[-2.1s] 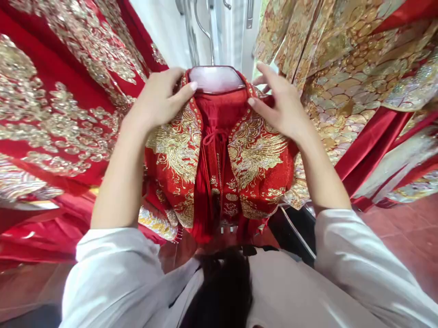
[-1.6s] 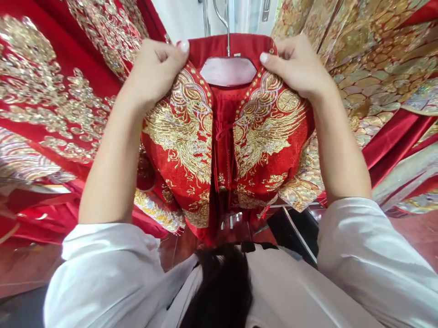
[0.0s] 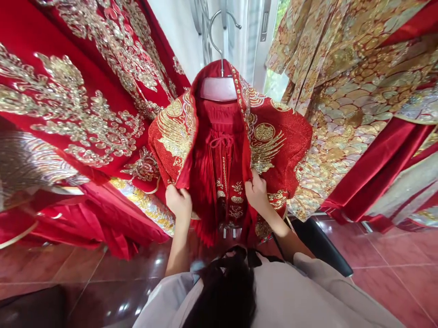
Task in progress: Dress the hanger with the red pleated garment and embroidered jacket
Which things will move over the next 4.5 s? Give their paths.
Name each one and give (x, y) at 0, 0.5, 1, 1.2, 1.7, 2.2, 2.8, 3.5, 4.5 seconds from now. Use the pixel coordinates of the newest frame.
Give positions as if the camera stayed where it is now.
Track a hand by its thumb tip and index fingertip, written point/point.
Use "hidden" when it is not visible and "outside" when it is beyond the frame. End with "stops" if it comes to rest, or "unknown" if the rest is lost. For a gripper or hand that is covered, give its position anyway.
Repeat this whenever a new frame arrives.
red jacket with gold embroidery: (229, 150) (220, 151) (218, 159) (220, 156) (220, 155) (228, 153) (231, 152) (226, 145) (228, 155)
left hand: (182, 190)/(185, 189) (223, 187)/(228, 188) (143, 126)/(154, 132) (150, 118)/(145, 139) (168, 140)/(150, 134) (193, 169)/(165, 157) (224, 211)/(225, 215) (212, 221)/(213, 222) (234, 220)/(229, 222)
right hand: (248, 183)/(243, 178) (245, 178)/(241, 173) (227, 103)/(221, 92) (212, 90)/(208, 83) (216, 86)/(211, 84) (228, 157)/(240, 140) (236, 212)/(235, 216) (252, 212)/(253, 210) (238, 224)/(242, 215)

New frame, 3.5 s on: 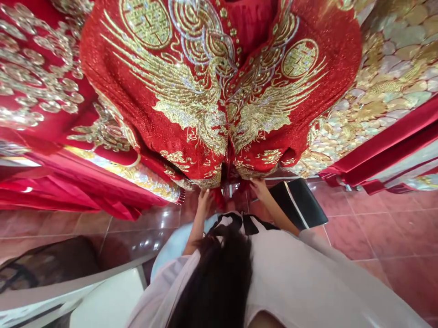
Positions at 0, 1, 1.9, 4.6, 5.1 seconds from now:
red jacket with gold embroidery: (222, 100) (226, 113) (226, 114) (226, 100) (233, 111)
left hand: (209, 187)/(210, 188) (233, 188)/(227, 190) (233, 187)/(229, 185) unknown
right hand: (250, 179)/(251, 177) (237, 192)/(240, 183) (234, 188)/(237, 182) (246, 79)/(239, 93) outside/(327, 35)

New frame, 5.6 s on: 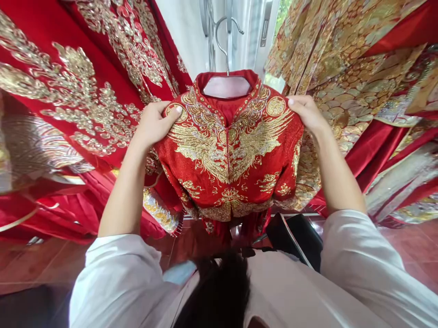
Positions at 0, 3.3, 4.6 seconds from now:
red jacket with gold embroidery: (228, 150) hidden (271, 232)
red pleated skirt: (229, 108) (229, 108) (227, 159)
left hand: (183, 106)/(172, 120) (202, 168)/(195, 158) (225, 178)/(224, 174)

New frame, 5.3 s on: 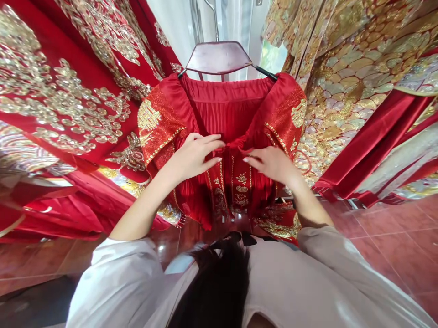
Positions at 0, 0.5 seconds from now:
left hand: (219, 159)/(221, 155) (216, 151)/(220, 156)
right hand: (246, 158)/(248, 157) (223, 155)/(221, 162)

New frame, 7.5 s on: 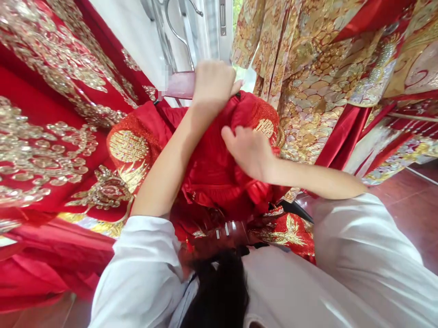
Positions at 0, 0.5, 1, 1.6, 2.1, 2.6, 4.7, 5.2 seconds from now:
red pleated skirt: (212, 164) (207, 168) (205, 164) (216, 164) (212, 160) (208, 165) (205, 166) (202, 166)
left hand: (245, 75)/(234, 81) (147, 119)/(150, 129) (144, 100)/(134, 118) (220, 87)/(219, 75) (227, 80)/(217, 79) (230, 75)/(216, 76) (125, 78)/(109, 103) (141, 93)/(135, 120)
right hand: (237, 132)/(228, 135) (242, 111)/(234, 98) (234, 92)/(246, 101) (261, 96)/(256, 91) (260, 78)/(261, 86) (268, 99)/(272, 110) (206, 93)/(226, 94) unknown

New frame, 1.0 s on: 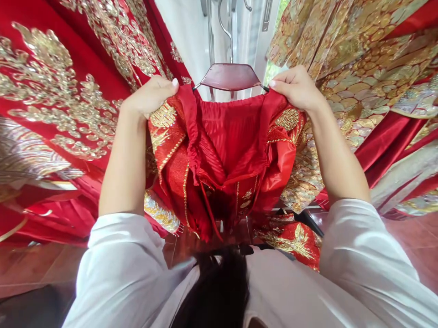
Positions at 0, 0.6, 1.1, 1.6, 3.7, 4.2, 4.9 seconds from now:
red pleated skirt: (224, 155) (235, 156) (232, 153) (228, 155) (225, 155) (221, 156) (228, 158)
left hand: (184, 87)/(173, 102) (255, 80)/(256, 69) (262, 75)/(251, 74) (266, 70)/(251, 71) (175, 65)/(157, 86) (183, 80)/(173, 104) (192, 101)/(177, 112)
right hand: (266, 87)/(277, 97) (293, 94)/(289, 89) (296, 75)/(296, 84) (301, 98)/(302, 110) (240, 85)/(259, 88) unknown

